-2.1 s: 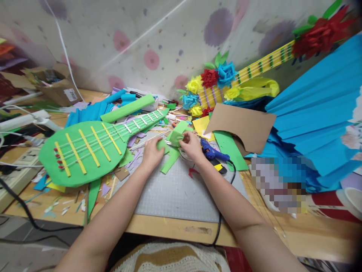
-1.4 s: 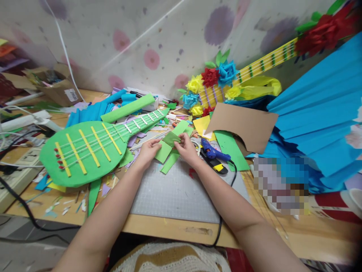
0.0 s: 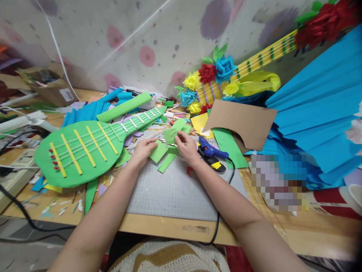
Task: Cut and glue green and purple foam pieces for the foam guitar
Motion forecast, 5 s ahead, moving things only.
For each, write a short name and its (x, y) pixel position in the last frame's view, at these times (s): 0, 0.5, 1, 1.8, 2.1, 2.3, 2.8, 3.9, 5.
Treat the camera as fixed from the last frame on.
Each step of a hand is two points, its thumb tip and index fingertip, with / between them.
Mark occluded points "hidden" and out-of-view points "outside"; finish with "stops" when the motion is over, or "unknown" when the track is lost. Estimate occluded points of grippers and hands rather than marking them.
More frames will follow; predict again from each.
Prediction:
green foam guitar: (89, 148) (89, 148) (89, 148) (89, 148) (89, 148) (89, 148) (89, 148) (89, 148) (91, 140)
small green foam piece: (170, 136) (166, 144) (162, 145) (164, 140) (166, 140) (164, 142) (144, 139) (154, 135) (156, 141)
blue hot glue gun: (210, 149) (210, 149) (210, 149) (210, 149) (210, 149) (210, 149) (210, 149) (211, 147) (216, 143)
left hand: (160, 144)/(160, 140) (163, 146)/(163, 143) (161, 146)/(161, 143) (158, 146)/(158, 137) (164, 148)/(160, 131) (168, 148)/(163, 131) (155, 136)/(148, 133) (163, 139)/(158, 128) (137, 127)/(129, 116)
right hand: (174, 138)/(173, 137) (170, 143)/(166, 142) (166, 146)/(161, 142) (170, 143)/(166, 140) (170, 144)/(167, 136) (167, 146)/(164, 140) (201, 137)/(202, 135) (217, 151)/(215, 146) (207, 139)/(204, 138)

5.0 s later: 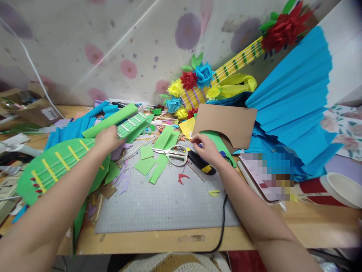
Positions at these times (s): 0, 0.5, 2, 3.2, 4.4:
green foam guitar: (76, 161) (90, 137) (84, 162) stops
small green foam piece: (147, 151) (147, 151) (147, 151) (153, 153) (151, 157)
left hand: (126, 140)/(116, 130) (118, 107)/(92, 90) (145, 144)/(138, 128) (157, 160)/(152, 140) (157, 156)/(152, 147)
right hand: (195, 145)/(192, 144) (123, 155)/(124, 150) (161, 155)/(160, 149) (165, 155)/(163, 153) (160, 160)/(161, 162)

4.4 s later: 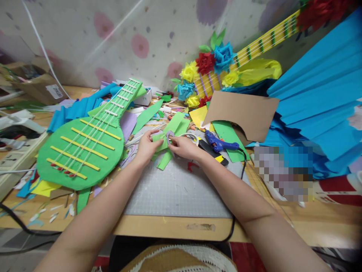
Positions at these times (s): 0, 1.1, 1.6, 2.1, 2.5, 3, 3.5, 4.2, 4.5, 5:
curved purple foam piece: (169, 138) (168, 137) (171, 142) (173, 127) (179, 130) (174, 132) (171, 133) (173, 132) (172, 130) (170, 131)
left hand: (166, 141)/(161, 131) (166, 140)/(162, 131) (170, 141)/(166, 132) stops
right hand: (169, 146)/(169, 148) (167, 143)/(163, 142) (168, 137)/(169, 135) (173, 137)/(171, 135) (174, 137)/(170, 139) (169, 139)/(173, 146) (167, 140)/(169, 138) (167, 140)/(173, 139) (168, 138)/(173, 140) (167, 140)/(171, 143)

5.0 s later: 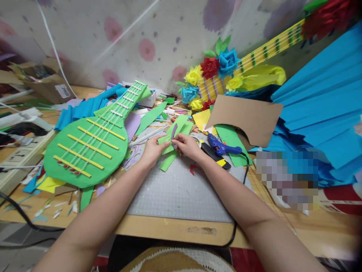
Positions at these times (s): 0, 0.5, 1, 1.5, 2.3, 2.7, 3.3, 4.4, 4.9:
curved purple foam piece: (174, 133) (173, 133) (171, 133) (171, 134) (172, 137) (174, 141) (173, 141) (172, 139) (172, 137)
right hand: (171, 141)/(174, 145) (170, 141)/(173, 144) (170, 141)/(172, 144) (170, 142)/(172, 144) (170, 147)/(174, 150) (174, 149)/(175, 154) (173, 148)/(176, 153) (171, 146)/(175, 151) (171, 142)/(173, 147)

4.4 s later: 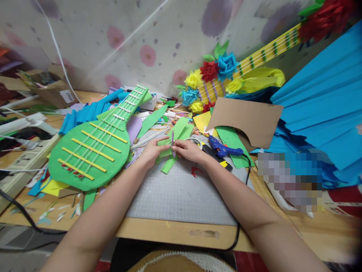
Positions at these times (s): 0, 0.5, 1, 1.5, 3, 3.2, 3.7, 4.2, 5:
right hand: (172, 148)/(176, 153) (172, 145)/(175, 149) (173, 147)/(177, 152) (173, 149)/(177, 154) (173, 149)/(172, 151) (173, 149)/(172, 151) (173, 146)/(174, 147) (173, 146)/(172, 145) (174, 146)/(174, 143)

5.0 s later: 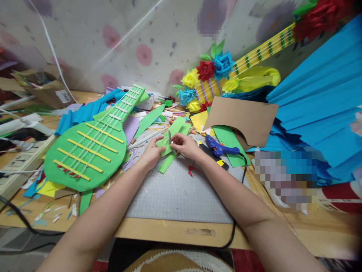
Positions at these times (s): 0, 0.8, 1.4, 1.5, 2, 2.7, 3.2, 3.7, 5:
green foam guitar: (94, 144) (94, 144) (92, 141) (88, 140) (96, 141) (108, 143) (95, 163) (95, 161) (92, 159)
small green foam piece: (165, 142) (169, 138) (170, 141) (170, 140) (171, 137) (179, 128) (185, 127) hidden (185, 130)
curved purple foam piece: (170, 138) (176, 134) (176, 135) (177, 135) (178, 132) (189, 129) (190, 136) hidden (192, 137)
left hand: (168, 148)/(165, 137) (173, 143)/(169, 133) (142, 120)/(132, 108) (139, 114)/(126, 102) (117, 103)/(84, 90) (140, 130)/(140, 109) (160, 150)/(158, 125) (183, 140)/(178, 128) (175, 146)/(176, 133)
right hand: (171, 146)/(171, 143) (174, 143)/(175, 143) (174, 144)/(175, 144) (174, 144)/(176, 144) (175, 141)/(177, 141) (182, 132)/(184, 132) (182, 136)/(182, 133) unknown

